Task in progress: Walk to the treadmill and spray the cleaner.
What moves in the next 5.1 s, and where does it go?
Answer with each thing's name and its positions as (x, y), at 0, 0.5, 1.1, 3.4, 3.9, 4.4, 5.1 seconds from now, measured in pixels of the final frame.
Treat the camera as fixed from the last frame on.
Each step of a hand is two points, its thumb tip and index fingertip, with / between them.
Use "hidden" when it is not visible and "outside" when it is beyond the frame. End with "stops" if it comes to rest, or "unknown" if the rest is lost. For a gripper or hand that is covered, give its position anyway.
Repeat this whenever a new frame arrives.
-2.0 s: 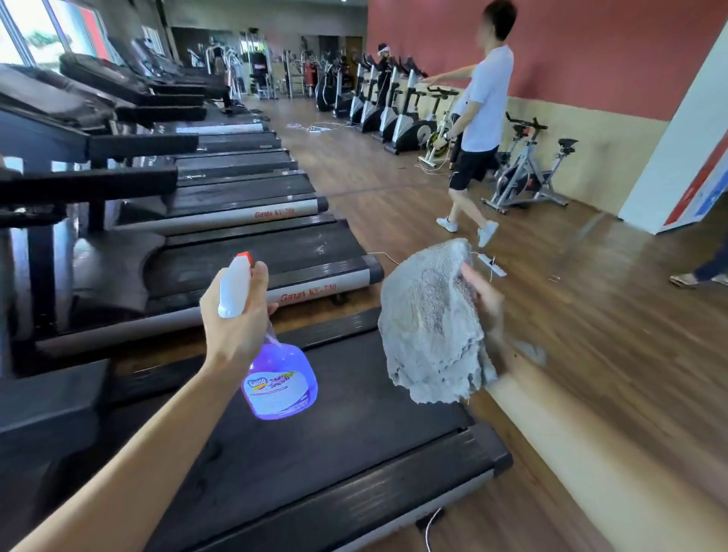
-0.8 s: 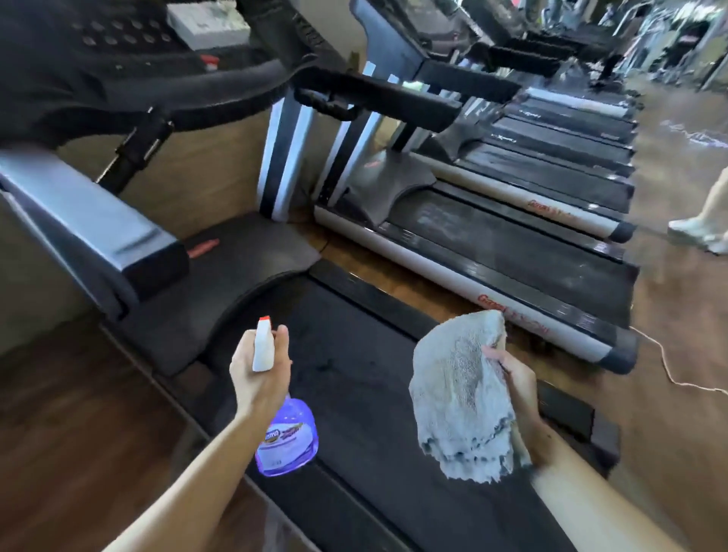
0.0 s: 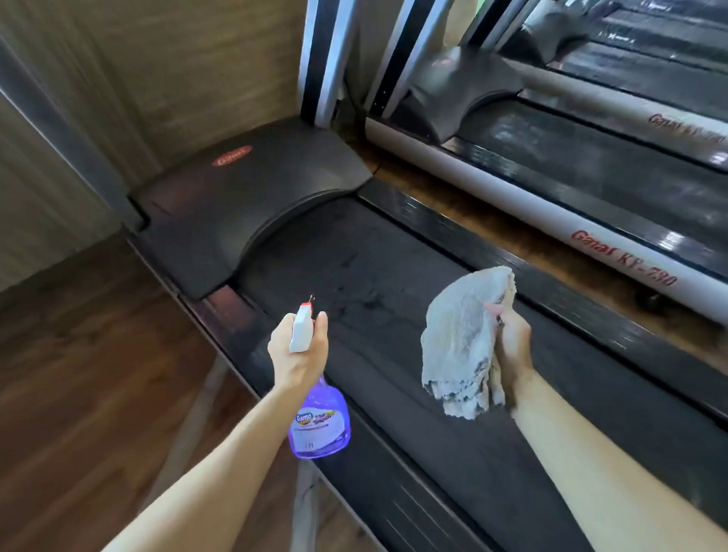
purple spray cleaner bottle: (314, 390) (318, 405) (374, 452) (289, 347) (244, 319) (209, 296) (204, 294)
grey-white cleaning cloth: (465, 341) (461, 325) (547, 391) (428, 361) (381, 293) (339, 274) (312, 272)
left hand: (318, 312)/(311, 334) (330, 329)/(325, 336) (409, 388)/(392, 404) (292, 306)/(293, 315) unknown
right hand: (483, 310)/(463, 301) (474, 296)/(467, 281) (567, 360)/(546, 349) (444, 338)/(429, 331) (390, 276)/(378, 273) (344, 257)/(335, 253) (315, 256)/(304, 256)

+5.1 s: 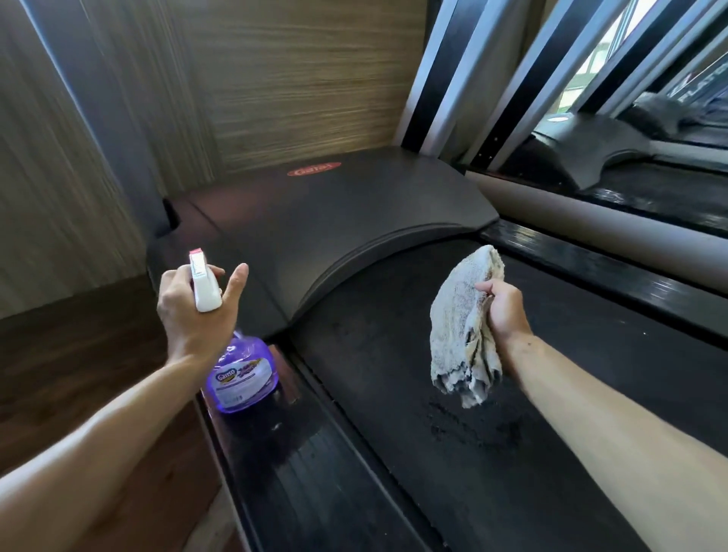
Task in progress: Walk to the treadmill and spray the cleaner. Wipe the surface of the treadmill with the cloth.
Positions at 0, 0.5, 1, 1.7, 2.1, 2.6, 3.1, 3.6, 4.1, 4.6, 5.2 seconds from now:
grey-white cleaning cloth: (465, 326) (464, 327) (443, 343) (364, 332) (369, 334) (391, 327) (398, 325) (394, 329) (381, 324) (401, 330) (416, 337)
left hand: (243, 269)/(224, 280) (243, 271)/(198, 204) (352, 329)/(334, 286) (334, 353)/(300, 314) (328, 352)/(298, 316) (305, 355)/(282, 323) (301, 364)/(285, 325) (301, 365)/(287, 323) (299, 366)/(285, 324) (312, 352)/(291, 322) (337, 350)/(315, 321)
right hand: (478, 289)/(452, 288) (472, 290)/(447, 293) (408, 312)/(408, 289) (320, 322)/(318, 306) (334, 326)/(331, 310) (358, 316)/(356, 301) (364, 315)/(361, 300) (362, 324)/(356, 308) (351, 314)/(346, 300) (370, 320)/(365, 305) (382, 329)/(377, 309)

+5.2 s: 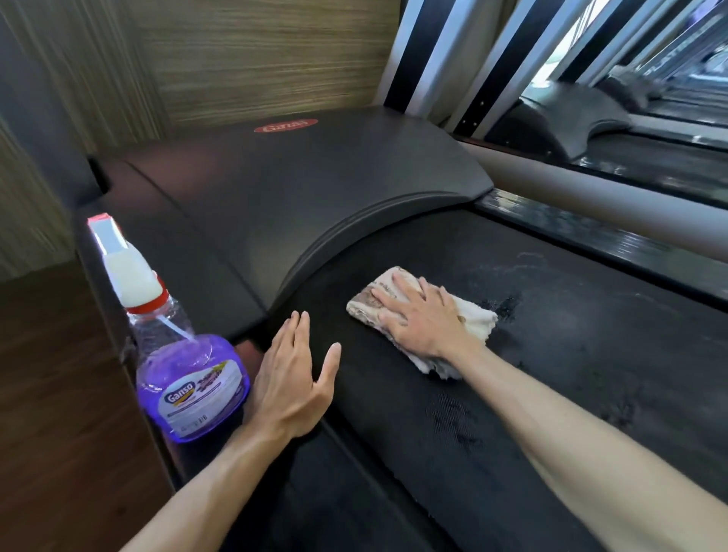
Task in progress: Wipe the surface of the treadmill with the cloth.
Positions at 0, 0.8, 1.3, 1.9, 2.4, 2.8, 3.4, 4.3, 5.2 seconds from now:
grey-white cleaning cloth: (422, 321) (423, 388) (412, 393) (421, 384) (429, 372) (418, 377) (460, 344) (460, 351) (427, 328)
left hand: (335, 345)/(301, 308) (322, 334)/(300, 307) (325, 334)/(298, 305) (317, 329)/(289, 306) (293, 340)/(278, 311) (295, 339)/(283, 307) (298, 339)/(284, 309) (311, 340)/(285, 309) (310, 338)/(289, 308)
right hand: (383, 314)/(374, 290) (389, 395)/(362, 361) (372, 405)/(346, 369) (387, 387)/(365, 356) (396, 373)/(375, 345) (384, 381)/(360, 352) (422, 334)/(406, 313) (425, 342)/(406, 319) (389, 323)/(379, 302)

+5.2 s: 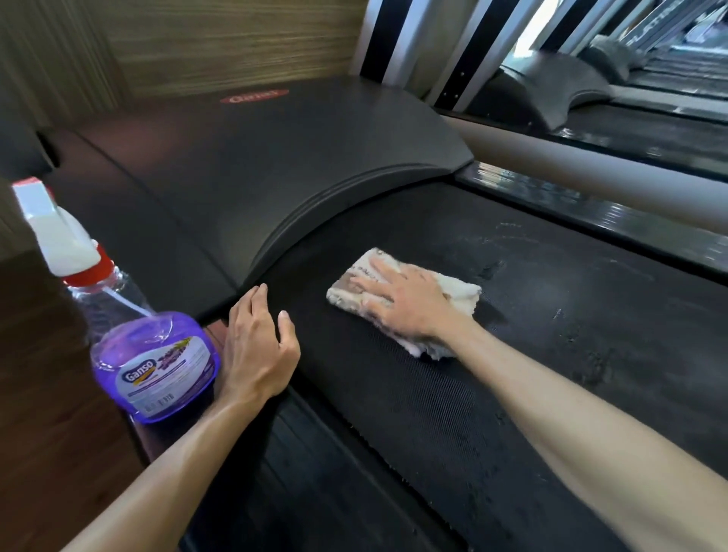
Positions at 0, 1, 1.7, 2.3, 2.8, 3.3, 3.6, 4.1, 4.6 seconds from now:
grey-white cleaning cloth: (404, 302) (446, 278) (445, 275) (451, 274) (444, 264) (410, 254) (367, 247) (372, 249) (376, 247)
left hand: (283, 315)/(260, 286) (372, 181)/(344, 149) (358, 164)/(363, 134) (312, 163)/(320, 139) (311, 178)/(311, 150) (309, 183)/(313, 161) stops
right hand: (365, 298)/(355, 278) (409, 263)/(402, 246) (413, 261)/(412, 242) (415, 254)/(418, 237) (412, 244)/(417, 228) (380, 237)/(383, 224) (337, 236)/(339, 227) (343, 238)/(342, 227) (346, 234)/(346, 223)

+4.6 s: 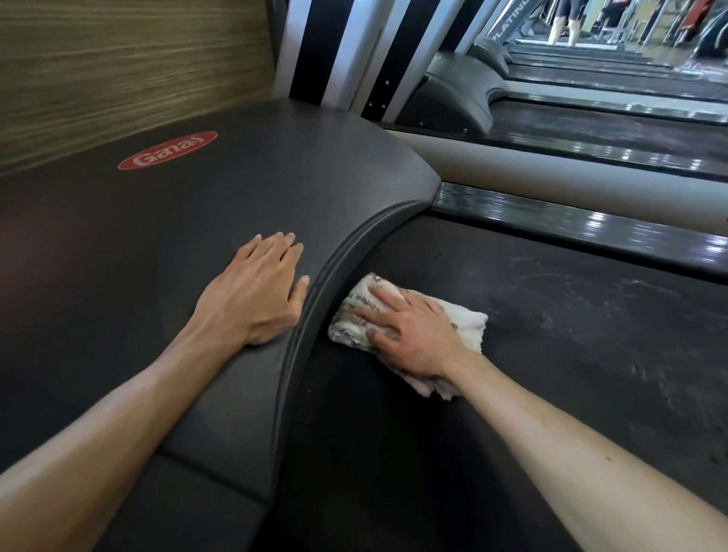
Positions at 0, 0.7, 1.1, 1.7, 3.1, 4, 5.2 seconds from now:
grey-white cleaning cloth: (409, 333) (390, 345) (392, 350) (391, 401) (412, 312) (446, 283) (421, 282)
left hand: (306, 274)/(297, 235) (303, 273)/(297, 238) (303, 272)/(296, 238) (302, 273)/(295, 240) (332, 251)/(333, 217) (357, 240)/(355, 207) (357, 241)/(356, 208)
right hand: (368, 327)/(353, 304) (344, 348)/(332, 325) (343, 351)/(332, 330) (351, 413)/(325, 386) (372, 309)/(362, 286) (411, 266)/(404, 249) (387, 273)/(381, 256)

